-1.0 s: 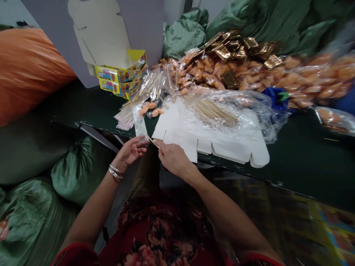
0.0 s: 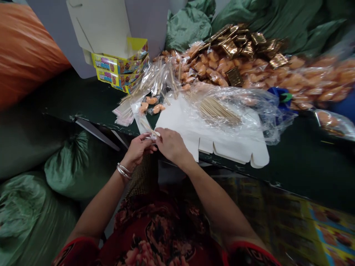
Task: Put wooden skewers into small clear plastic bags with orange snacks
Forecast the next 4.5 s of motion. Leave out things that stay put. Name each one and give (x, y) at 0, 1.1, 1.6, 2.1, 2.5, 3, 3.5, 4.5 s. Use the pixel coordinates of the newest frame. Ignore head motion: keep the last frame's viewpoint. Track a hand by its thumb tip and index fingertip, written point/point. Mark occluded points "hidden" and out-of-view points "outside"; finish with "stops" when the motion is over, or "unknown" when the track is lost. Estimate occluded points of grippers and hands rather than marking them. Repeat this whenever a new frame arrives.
small bunch of wooden skewers: (150, 132) (112, 145) (170, 194) (167, 184) (167, 188) (163, 187) (176, 209) (181, 221)
small clear plastic bag: (143, 122) (116, 141) (168, 187) (166, 180) (163, 179) (162, 184) (174, 205) (180, 216)
left hand: (155, 140)/(153, 135) (113, 143)/(110, 140) (151, 150)/(149, 147) (163, 161)/(162, 162) (148, 137)/(148, 139) (154, 167)/(158, 160) (161, 152)/(164, 155) (172, 163)/(169, 163)
right hand: (159, 136)/(155, 133) (115, 142)/(109, 137) (157, 160)/(150, 157) (166, 165)/(156, 163) (170, 166)/(160, 164) (163, 164)/(156, 155) (169, 166)/(161, 162) (182, 167)/(179, 166)

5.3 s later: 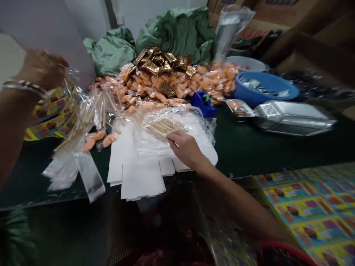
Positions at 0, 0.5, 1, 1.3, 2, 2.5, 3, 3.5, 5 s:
small bunch of wooden skewers: hidden hidden hidden (172, 173) (127, 215) (119, 229) (119, 230) (105, 182) (89, 176)
small clear plastic bag: (90, 175) (90, 175) (90, 175) (90, 175) (90, 175) (90, 175) (90, 175) (83, 179) (79, 181)

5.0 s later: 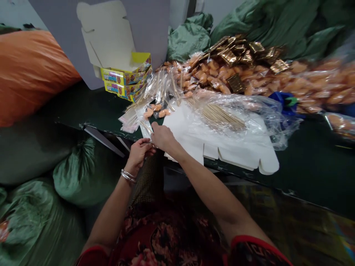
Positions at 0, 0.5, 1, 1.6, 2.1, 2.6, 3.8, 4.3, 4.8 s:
small bunch of wooden skewers: (149, 131) (144, 130) (112, 117) (165, 177) (167, 182) (175, 181) (169, 112) (163, 87) hidden
small clear plastic bag: (146, 129) (141, 125) (113, 114) (176, 183) (175, 186) (185, 184) (181, 107) (165, 86) hidden
left hand: (155, 143)/(149, 140) (151, 144)/(147, 142) (101, 104)/(109, 102) (155, 147)/(155, 148) (165, 158)/(162, 161) (113, 190)/(112, 200) (164, 107)/(166, 105) (169, 79)/(164, 82) (195, 141)/(201, 135)
right hand: (154, 135)/(153, 131) (144, 117)/(145, 115) (137, 110)/(131, 104) (157, 152)/(154, 154) (166, 159)/(157, 163) (178, 158)/(174, 159) (209, 143)/(205, 142) unknown

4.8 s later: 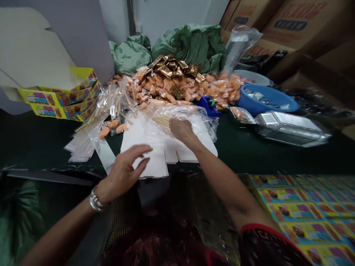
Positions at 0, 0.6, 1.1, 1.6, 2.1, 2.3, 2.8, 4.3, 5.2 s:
small bunch of wooden skewers: hidden (139, 172) (132, 204) (131, 165) (126, 168) (126, 169) (118, 177) (113, 156) (122, 164)
left hand: (147, 157)/(152, 149) (131, 156)/(123, 142) (114, 175)/(113, 173) (112, 170)/(107, 175) (112, 169)/(106, 175) (105, 170)/(105, 174) (105, 173)/(101, 173) (117, 165)/(115, 163) (117, 164)/(115, 159)

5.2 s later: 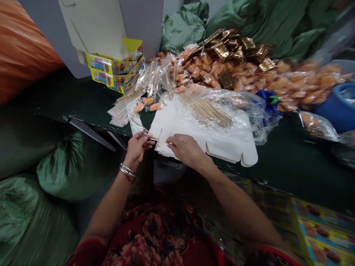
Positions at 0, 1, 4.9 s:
small bunch of wooden skewers: (152, 137) (124, 99) (124, 173)
small clear plastic bag: (136, 121) (126, 101) (125, 172)
left hand: (148, 136)/(146, 132) (128, 115)/(125, 115) (117, 172)/(118, 172)
right hand: (170, 144)/(167, 145) (134, 95)/(131, 97) (124, 158)/(127, 163)

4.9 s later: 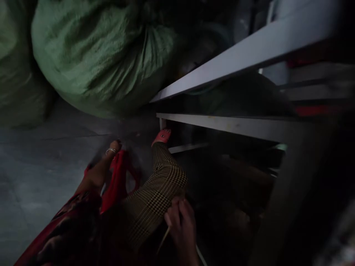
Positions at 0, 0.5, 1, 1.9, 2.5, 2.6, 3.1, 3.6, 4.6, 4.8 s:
small bunch of wooden skewers: (164, 238) (160, 229) (155, 218) outside outside outside outside outside outside outside
small clear plastic bag: (166, 236) (161, 227) (156, 216) outside outside outside outside outside hidden hidden

